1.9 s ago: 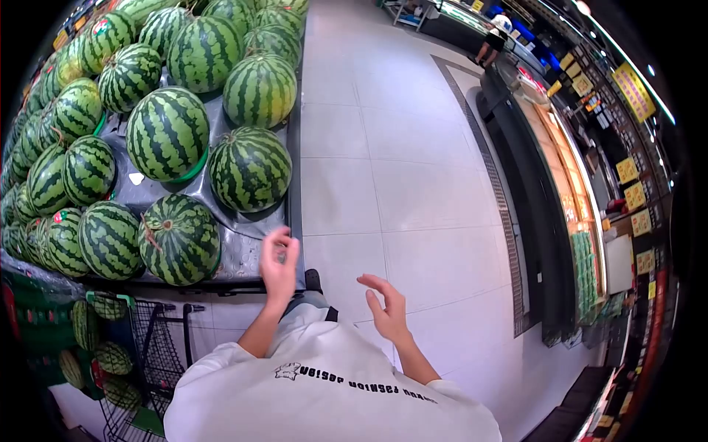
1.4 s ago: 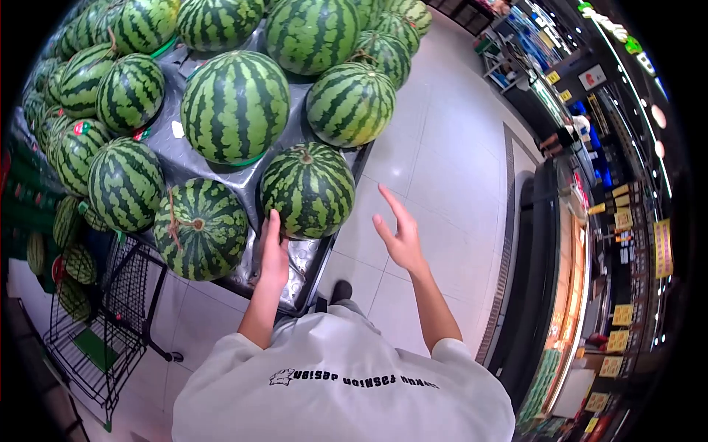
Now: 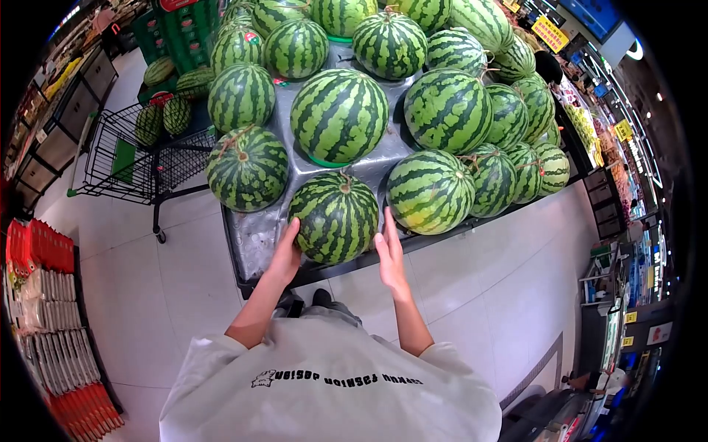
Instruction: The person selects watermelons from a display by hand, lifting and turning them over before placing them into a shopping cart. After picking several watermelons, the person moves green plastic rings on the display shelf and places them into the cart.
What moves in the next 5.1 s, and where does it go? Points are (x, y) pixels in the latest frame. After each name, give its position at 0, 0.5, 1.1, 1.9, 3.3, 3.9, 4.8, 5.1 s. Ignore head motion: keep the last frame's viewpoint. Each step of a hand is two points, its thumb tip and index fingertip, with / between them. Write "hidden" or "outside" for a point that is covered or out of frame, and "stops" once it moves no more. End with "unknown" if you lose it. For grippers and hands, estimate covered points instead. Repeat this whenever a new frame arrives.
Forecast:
left hand: (294, 219)/(305, 216) (293, 219)/(307, 215) (291, 217)/(303, 215) (150, 257)/(175, 248) (228, 137)/(245, 134) (229, 137)/(245, 132) (233, 141)/(250, 140) (230, 140)/(245, 140)
right hand: (376, 235)/(388, 210) (364, 238)/(382, 207) (360, 242)/(382, 210) (223, 246)/(241, 213) (242, 176)/(270, 159) (248, 170)/(277, 154) (243, 169)/(268, 156) (227, 150)/(249, 134)

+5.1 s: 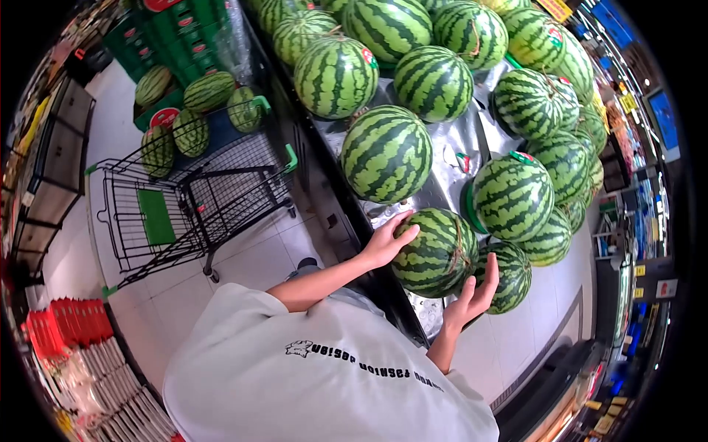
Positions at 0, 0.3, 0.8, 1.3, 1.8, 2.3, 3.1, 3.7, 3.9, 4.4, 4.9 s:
watermelon with long dried stem: (434, 252) (435, 253) (426, 250) (446, 282) (314, 280) (192, 244) (202, 207) (208, 221) stops
left hand: (414, 228)/(410, 213) (392, 247)/(394, 228) (407, 210)/(413, 208) (428, 282)/(444, 231) (231, 279)/(258, 254) (142, 243)/(158, 227) (179, 210)/(192, 208) (191, 233)/(203, 232) (187, 236)/(198, 244) (203, 241)/(205, 241) (200, 211)/(201, 208)
right hand: (472, 274)/(492, 255) (453, 271)/(469, 249) (466, 271)/(454, 257) (485, 296)/(473, 279) (394, 255)/(365, 233) (221, 209)/(203, 210) (204, 180)/(205, 192) (206, 195)/(208, 201) (199, 199)/(207, 202) (208, 207)/(214, 205) (247, 241)/(249, 237)

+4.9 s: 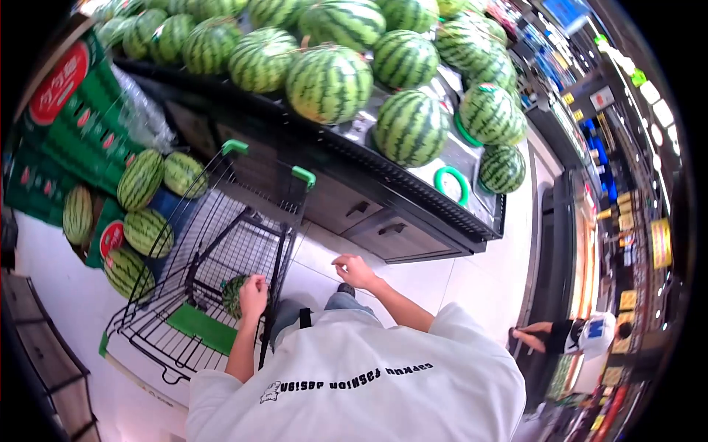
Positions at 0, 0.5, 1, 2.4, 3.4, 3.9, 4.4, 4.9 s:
dark striped watermelon: (502, 169) (502, 169) (502, 169) (504, 168) (485, 242) (426, 266) (336, 252) (257, 244)
left hand: (263, 283)/(262, 279) (388, 255)/(388, 254) (434, 239)/(435, 241) (515, 163)/(507, 162) (453, 250)/(470, 239) (402, 323)/(409, 298) (303, 297)/(290, 274) (211, 255)/(224, 247)
right hand: (338, 268)/(334, 265) (444, 249)/(442, 246) (480, 224)/(478, 221) (515, 152)/(505, 152) (520, 212)/(503, 206) (448, 218)/(429, 225) (336, 203)/(320, 215) (250, 196)/(241, 218)

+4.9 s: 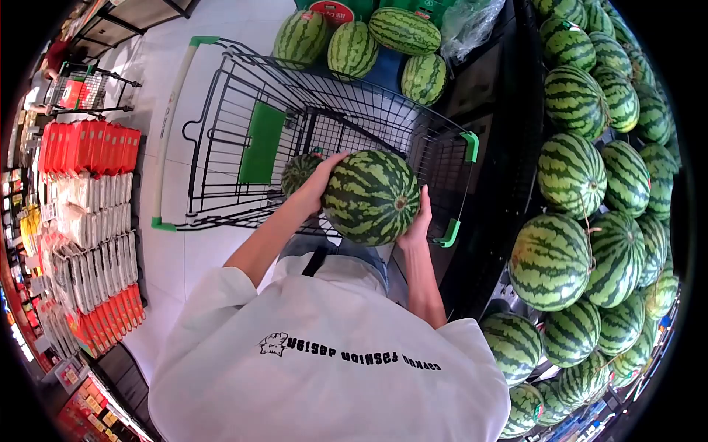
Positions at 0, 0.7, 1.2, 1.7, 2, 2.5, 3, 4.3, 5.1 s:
dark striped watermelon: (371, 198) (341, 143) (330, 144) (328, 137) stops
black wire shopping cart with green trim: (321, 149) (321, 149) (321, 149) (321, 149) (321, 149) (321, 149) (317, 171) (289, 226) (276, 278)
left hand: (345, 152)/(359, 164) (319, 114)/(329, 123) (305, 120)/(316, 125) (310, 126)/(300, 132) (316, 178)/(311, 156) (298, 227)/(291, 224) (282, 247)/(284, 236) (240, 297)/(236, 288) (251, 331)/(248, 323)
right hand: (426, 187)/(398, 178) (370, 120)/(360, 123) (353, 116)/(344, 122) (348, 124)/(352, 126) (348, 179)/(353, 176) (352, 274)/(364, 257) (331, 251)/(345, 239) (315, 303)/(321, 291) (307, 328)/(320, 315)

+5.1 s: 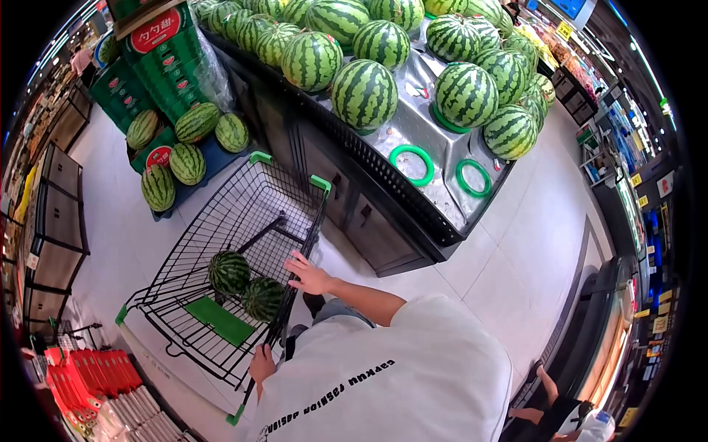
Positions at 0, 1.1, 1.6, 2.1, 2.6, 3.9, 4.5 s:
black wire shopping cart with green trim: (234, 276) (276, 347) (292, 357) (278, 363) (265, 355) (238, 400) (238, 400)
left hand: (267, 346)/(263, 347) (344, 388)/(339, 392) (354, 359)/(343, 354) (339, 350)/(333, 347) (328, 351)/(310, 349) (452, 80)/(438, 80) (458, 87)/(440, 83)
right hand: (289, 283)/(286, 264) (332, 342)/(328, 314) (339, 340)/(331, 326) (325, 338)/(315, 329) (398, 283)/(391, 277) (517, 111)/(516, 103) (508, 97)/(503, 96)

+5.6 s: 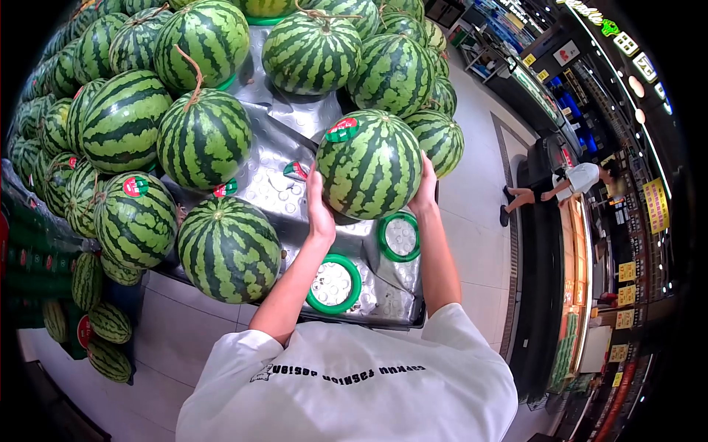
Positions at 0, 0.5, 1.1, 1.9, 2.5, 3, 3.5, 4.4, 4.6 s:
large watermelon with red sticker: (368, 164) (390, 180) (343, 361) outside outside outside stops
left hand: (312, 172)/(323, 159) (315, 218)/(334, 172) (285, 431)/(270, 394) outside outside outside outside outside outside
right hand: (424, 152)/(400, 147) (442, 170)/(421, 156) (384, 306)/(354, 309) outside outside outside outside stops

